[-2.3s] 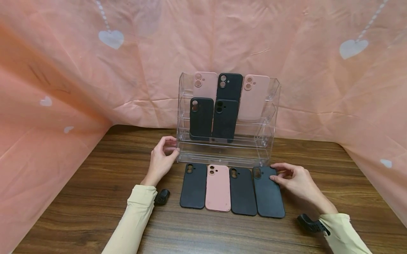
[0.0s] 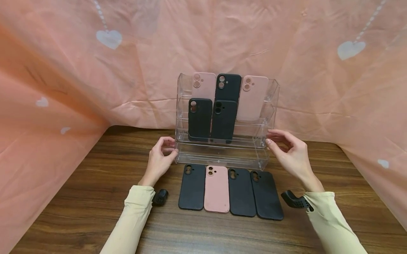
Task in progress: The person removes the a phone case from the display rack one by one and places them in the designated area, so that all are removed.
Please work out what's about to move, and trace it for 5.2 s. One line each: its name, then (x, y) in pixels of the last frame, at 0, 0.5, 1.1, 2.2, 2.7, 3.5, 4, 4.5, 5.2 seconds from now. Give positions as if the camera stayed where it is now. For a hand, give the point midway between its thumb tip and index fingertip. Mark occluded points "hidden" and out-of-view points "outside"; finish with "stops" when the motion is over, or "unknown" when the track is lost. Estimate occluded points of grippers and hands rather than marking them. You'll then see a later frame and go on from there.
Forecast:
black phone case: (224, 121) (224, 121) (224, 121) (224, 121) (224, 121) (224, 122) (230, 119) (240, 122) (252, 140)
right hand: (271, 137) (262, 126) (251, 118) (240, 114) (240, 110) (238, 111) (244, 106) (255, 106) (266, 123)

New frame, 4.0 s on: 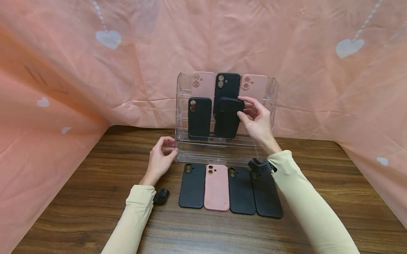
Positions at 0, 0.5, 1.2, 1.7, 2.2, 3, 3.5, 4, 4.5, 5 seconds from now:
black phone case: (229, 118) (239, 121) (252, 139) (263, 151) (272, 160) (285, 177) (294, 186) (296, 191) (293, 193) (291, 194)
right hand: (243, 105) (254, 105) (265, 121) (276, 132) (286, 141) (295, 157) (302, 164) (301, 168) (298, 173) (295, 176)

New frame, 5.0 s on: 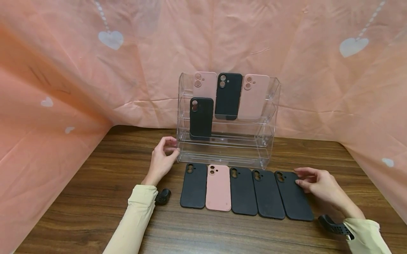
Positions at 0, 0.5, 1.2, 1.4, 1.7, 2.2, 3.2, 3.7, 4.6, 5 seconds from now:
right hand: (298, 177) (299, 172) (288, 156) (282, 153) (275, 147) (262, 134) (240, 119) (230, 115) (217, 113) (215, 109)

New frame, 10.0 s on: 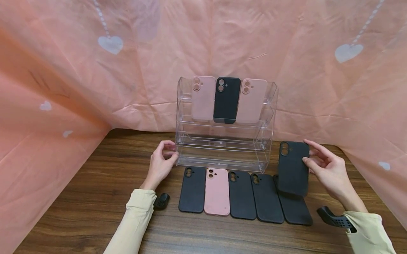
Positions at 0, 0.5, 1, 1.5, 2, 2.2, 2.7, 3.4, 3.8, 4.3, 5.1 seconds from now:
black phone case: (293, 169) (302, 178) (316, 187) (324, 195) (327, 199) (326, 201) (326, 201) (320, 204) (317, 204) (314, 195) (314, 195)
right hand: (306, 150) (313, 159) (321, 166) (326, 172) (326, 176) (325, 178) (324, 179) (323, 185) (322, 185) (317, 177) (289, 152)

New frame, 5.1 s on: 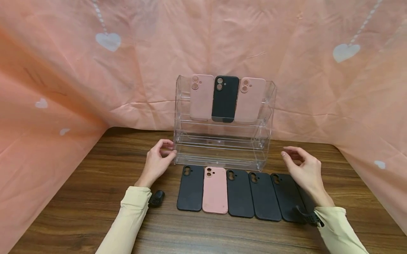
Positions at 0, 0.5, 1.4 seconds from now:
left hand: (179, 148) (177, 128) (195, 94)
right hand: (287, 150) (275, 135) (273, 129)

